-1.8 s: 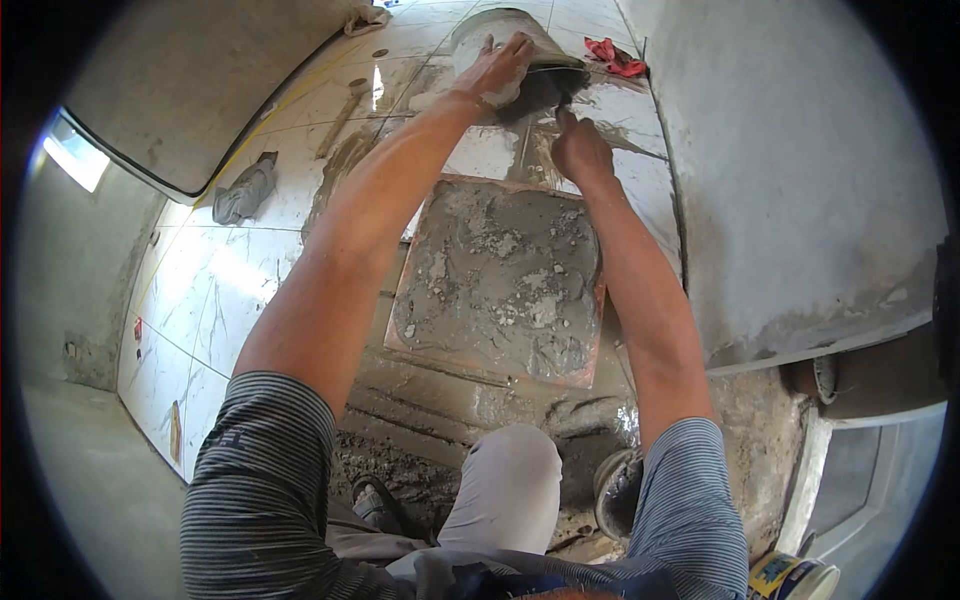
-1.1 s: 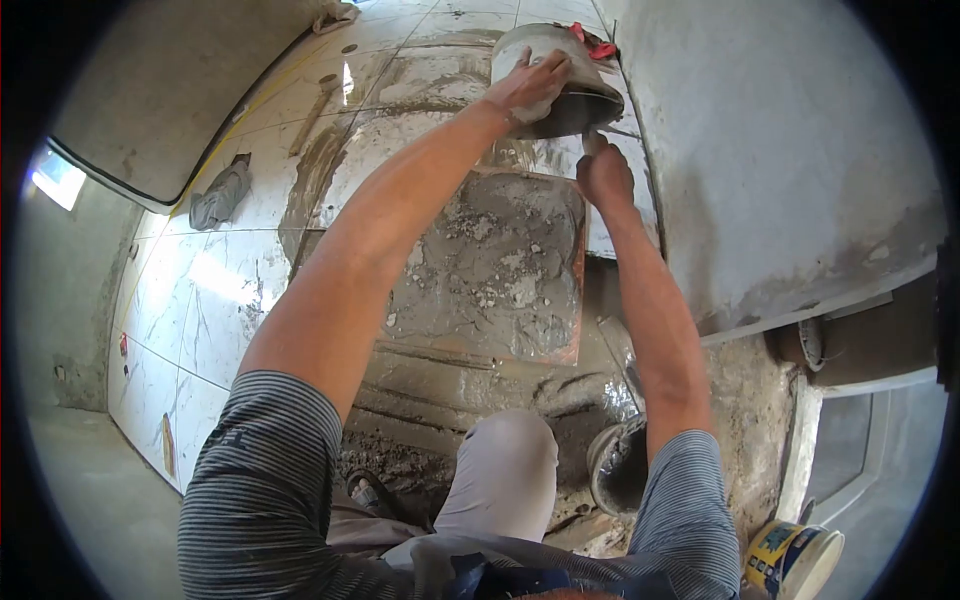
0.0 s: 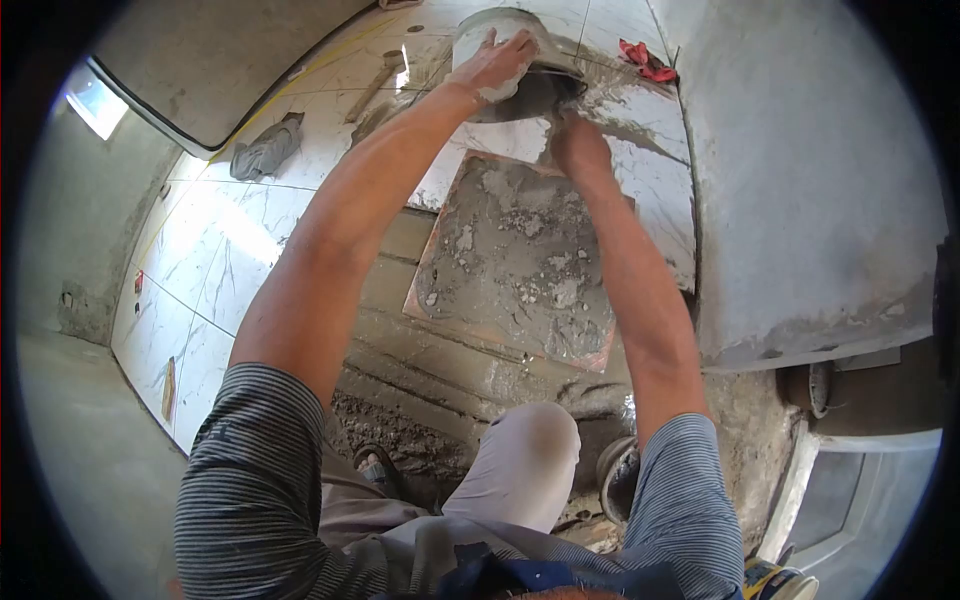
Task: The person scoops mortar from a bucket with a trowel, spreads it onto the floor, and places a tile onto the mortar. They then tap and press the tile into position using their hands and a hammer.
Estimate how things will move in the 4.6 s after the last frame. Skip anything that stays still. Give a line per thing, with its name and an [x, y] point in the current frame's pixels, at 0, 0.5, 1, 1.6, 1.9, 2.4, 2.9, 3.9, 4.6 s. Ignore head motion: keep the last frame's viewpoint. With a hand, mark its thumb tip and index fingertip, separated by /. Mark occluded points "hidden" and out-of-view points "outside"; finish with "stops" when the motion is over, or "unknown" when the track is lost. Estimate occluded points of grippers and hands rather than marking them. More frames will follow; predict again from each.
small off-white mortar bucket: [516, 63] [484, 60] [467, 97] [542, 144] [589, 163] [629, 206] [574, 189] [446, 199] [463, 230]
wooden-handled trowel: [558, 105] [529, 98] [517, 138] [582, 208] [620, 228] [630, 275] [589, 260] [503, 253] [519, 297]
left hand: [519, 66]/[537, 44] [485, 64]/[500, 43] [471, 102]/[484, 78] [539, 153]/[554, 130] [588, 181]/[599, 156] [626, 223]/[642, 203] [565, 201]/[585, 185] [440, 216]/[450, 191] [450, 266]/[464, 246]
right hand: [563, 134]/[563, 113] [535, 124]/[535, 105] [528, 176]/[525, 151] [583, 250]/[589, 228] [606, 271]/[617, 247] [614, 311]/[630, 294] [574, 297]/[589, 275] [509, 299]/[515, 274] [519, 338]/[529, 318]

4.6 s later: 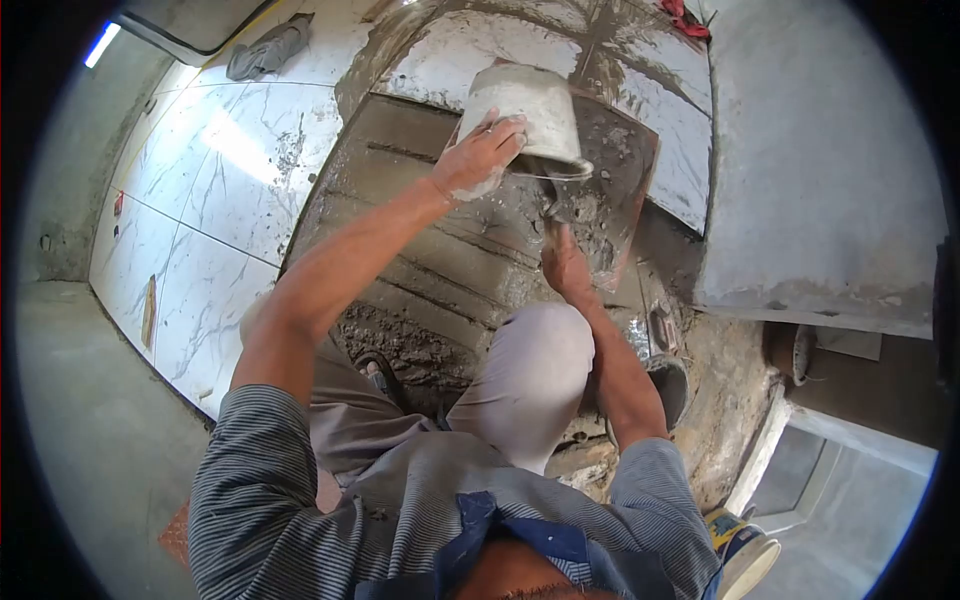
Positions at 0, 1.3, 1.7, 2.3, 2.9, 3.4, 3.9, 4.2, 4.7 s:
small off-white mortar bucket: [522, 122] [603, 188] [636, 216] [685, 175] [655, 127] [576, 129] [606, 199] [591, 179] [580, 186]
wooden-handled trowel: [552, 202] [591, 265] [620, 283] [656, 245] [637, 198] [589, 201] [618, 268] [586, 240] [585, 214]
left hand: [500, 157]/[521, 137] [570, 221]/[598, 206] [604, 237]/[627, 227] [651, 194]/[673, 183] [625, 151]/[651, 133] [548, 164]/[567, 137] [579, 224]/[603, 206] [566, 197]/[587, 182] [540, 160]/[535, 142]
right hand: [547, 244]/[560, 225] [578, 306]/[595, 294] [598, 312]/[620, 295] [629, 272]/[649, 257] [619, 243]/[637, 224] [579, 242]/[590, 224] [597, 300]/[614, 281] [578, 279]/[589, 264] [594, 250]/[601, 250]

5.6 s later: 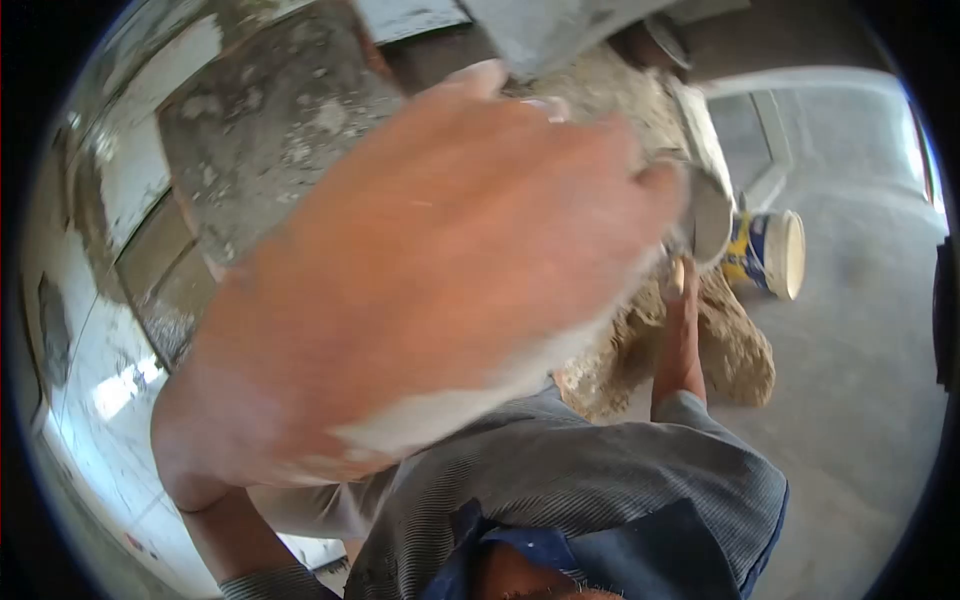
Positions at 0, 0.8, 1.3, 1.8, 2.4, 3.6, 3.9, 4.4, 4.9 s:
small off-white mortar bucket: [702, 213] [646, 279] stops
wooden-handled trowel: [682, 247] [629, 324] hidden hidden hidden hidden hidden hidden hidden
left hand: [577, 273]/[634, 171] [439, 170]/[418, 140] [436, 114]/[418, 77] [444, 146]/[439, 124] [434, 290]/[392, 208] [621, 421]/[591, 383] [626, 436]/[593, 403] [254, 330]/[258, 287] [129, 357]/[124, 345]
right hand: [684, 251]/[685, 249] [658, 139]/[665, 108] [441, 17]/outside [316, 119]/[313, 77] [221, 292]/[220, 276] [218, 313]/[229, 297] [218, 315]/[228, 294] [179, 109]/[195, 122] [420, 115]/[429, 112]

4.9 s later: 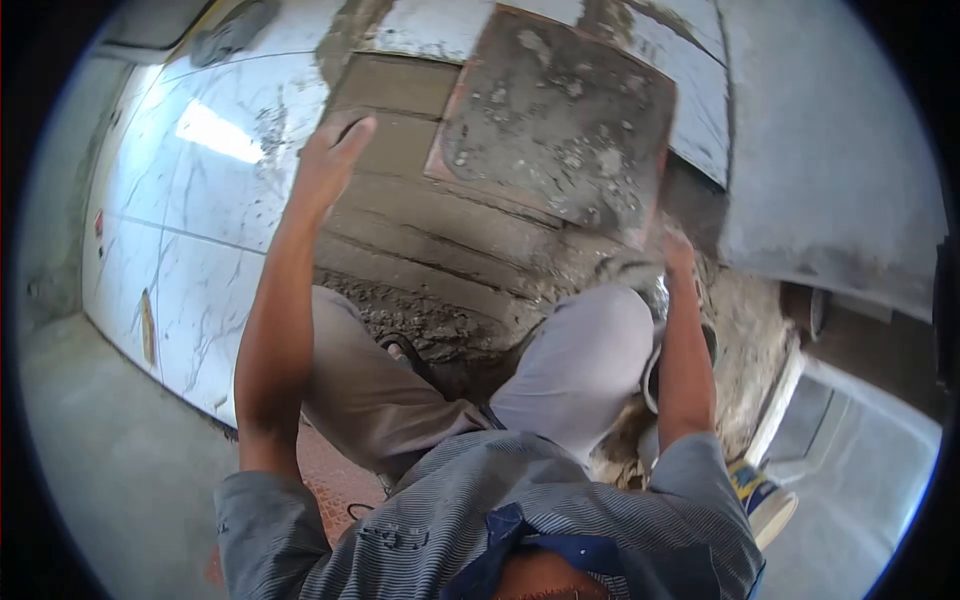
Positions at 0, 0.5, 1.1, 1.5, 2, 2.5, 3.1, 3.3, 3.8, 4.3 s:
large white marble-pattern tile with mortared back: [558, 123] [558, 123] [558, 123] [558, 123] [558, 123] [558, 123] [554, 121] [553, 121] [553, 131] [612, 51]
left hand: [370, 120]/[358, 108] [427, 175]/[411, 171] [433, 208]/[421, 202] [438, 208]/[418, 201] [430, 204]/[429, 195] [441, 123]/[434, 124] [433, 125]/[427, 128] [429, 126]/[424, 131] [416, 122]/[417, 120] outside
right hand: [662, 226]/[664, 228] [648, 218]/[645, 235] [647, 222]/[644, 232] [624, 274]/[630, 270] [652, 243]/[656, 238] [645, 215]/[648, 207] [647, 214]/[648, 204] [648, 215]/[648, 205] [669, 232]/[667, 220] [809, 156]/[792, 148]

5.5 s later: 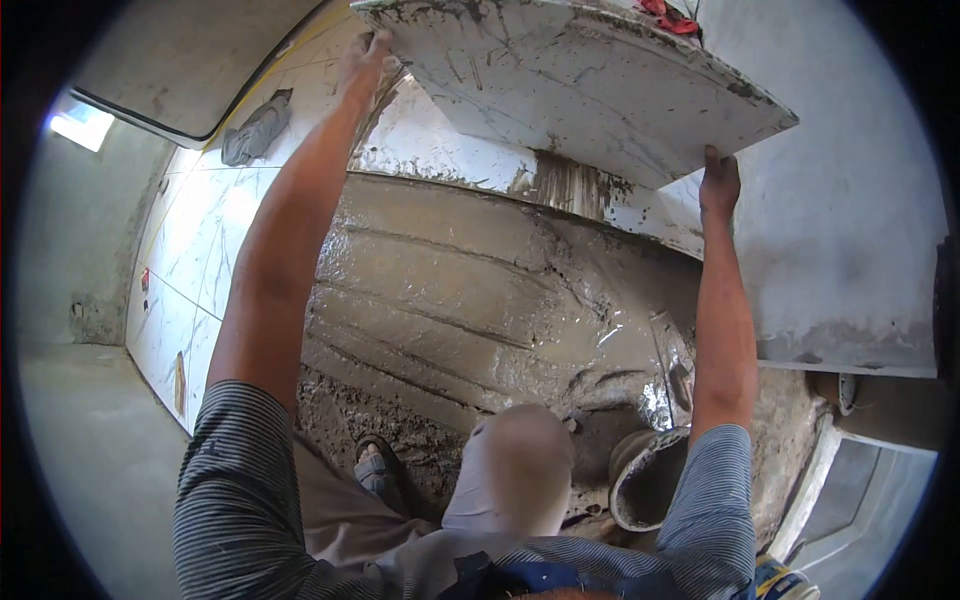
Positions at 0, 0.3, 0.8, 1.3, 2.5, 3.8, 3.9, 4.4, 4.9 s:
large white marble-pattern tile with mortared back: [562, 93] [562, 100] [495, 187] [394, 277] [410, 280] [390, 288] [390, 289] [394, 299] [395, 300]
left hand: [387, 31]/[384, 33] [389, 61]/[378, 55] [281, 128]/[292, 115] [282, 200]/[281, 215] [324, 209]/[325, 206] [293, 219]/[293, 210] [290, 266]/[289, 251] [301, 364]/[292, 363] [311, 367]/[299, 363]
right hand: [708, 141]/[711, 148] [707, 159]/[716, 155] [703, 206]/[695, 213] [525, 237]/[522, 254] [514, 269]/[523, 283] [506, 268]/[525, 286] [506, 272]/[529, 287] [509, 285]/[536, 270] [510, 283]/[536, 261]

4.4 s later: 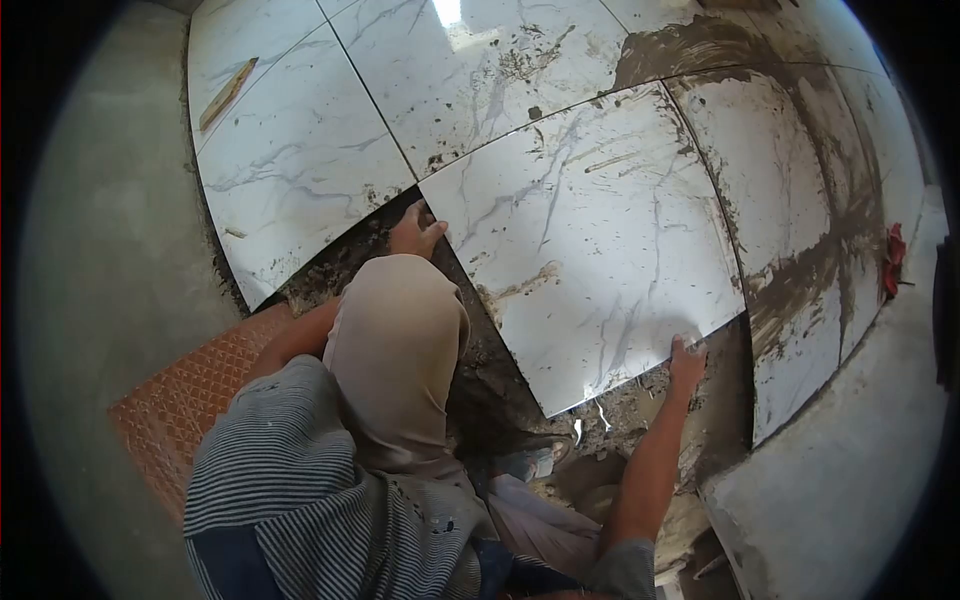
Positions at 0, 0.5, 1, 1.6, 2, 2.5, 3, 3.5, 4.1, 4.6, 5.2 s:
left hand: [444, 220]/[424, 200] [451, 230]/[432, 207] [452, 228]/[436, 213] [451, 246]/[461, 203] [451, 241]/[469, 204] [451, 244]/[484, 206] [451, 242]/[485, 204] [451, 243]/[484, 202] [451, 245]/[481, 209] [511, 224]/[534, 194] [515, 221]/[537, 190]
right hand: [675, 335]/[695, 340] [678, 334]/[702, 335] [679, 331]/[702, 327] [679, 335]/[707, 340] [681, 332]/[706, 337] [633, 260]/[675, 230] [631, 230]/[671, 198] [632, 176]/[676, 151] [604, 188]/[643, 164] [608, 186]/[645, 160] [620, 133]/[659, 111]

